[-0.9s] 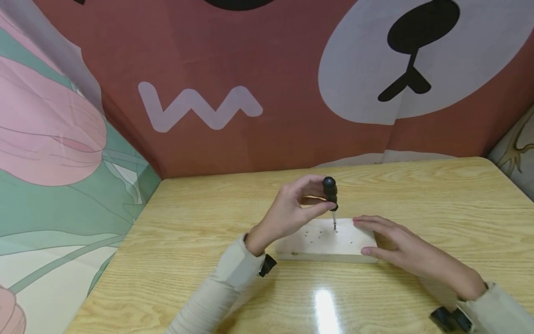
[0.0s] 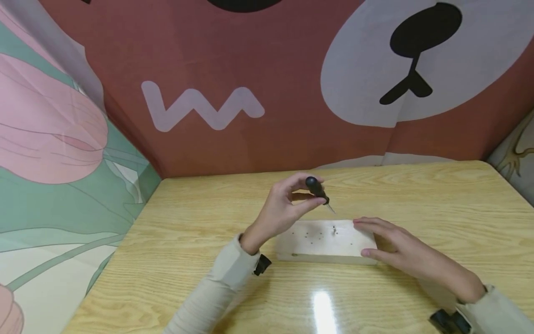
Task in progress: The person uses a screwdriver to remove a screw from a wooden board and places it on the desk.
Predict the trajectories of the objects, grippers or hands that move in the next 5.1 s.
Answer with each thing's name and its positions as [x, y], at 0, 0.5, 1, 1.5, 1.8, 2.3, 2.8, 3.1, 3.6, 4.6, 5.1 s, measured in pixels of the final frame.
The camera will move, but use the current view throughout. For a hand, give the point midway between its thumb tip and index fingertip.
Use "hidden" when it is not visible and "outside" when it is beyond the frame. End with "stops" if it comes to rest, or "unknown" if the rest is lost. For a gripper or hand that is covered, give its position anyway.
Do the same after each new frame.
black-handled screwdriver: [320, 193] [310, 190] [307, 192] [304, 192] [300, 193] [296, 193] [293, 195] [290, 195] [284, 197] [271, 193] [266, 192]
small metal screw: [334, 229] [334, 229] [334, 229] [334, 229] [334, 229] [333, 227] [334, 225] [337, 223] [351, 216] [378, 213] [383, 214]
left hand: [327, 193] [316, 192] [313, 196] [309, 196] [305, 197] [299, 197] [296, 197] [293, 197] [285, 200] [272, 196] [269, 194]
right hand: [358, 237] [358, 237] [352, 231] [342, 230] [338, 232] [332, 230] [334, 230] [336, 227] [349, 220] [377, 216] [382, 217]

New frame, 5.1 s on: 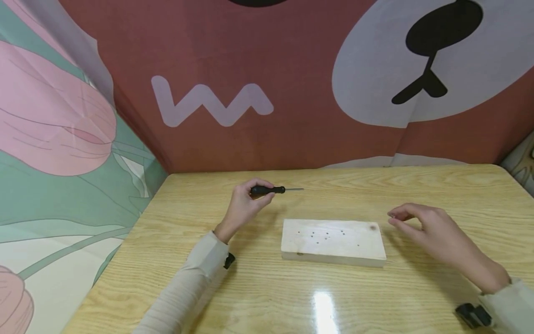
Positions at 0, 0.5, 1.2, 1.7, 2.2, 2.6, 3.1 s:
black-handled screwdriver: [273, 190] [266, 188] [259, 190] [257, 191] [257, 192] [258, 195] [259, 200]
small metal screw: [392, 216] [397, 217] [404, 217] [403, 220] [404, 227] stops
left hand: [276, 192] [269, 190] [261, 193] [260, 193] [258, 194] [258, 198] [259, 204]
right hand: [392, 219] [396, 219] [405, 220] [406, 222] [406, 228] stops

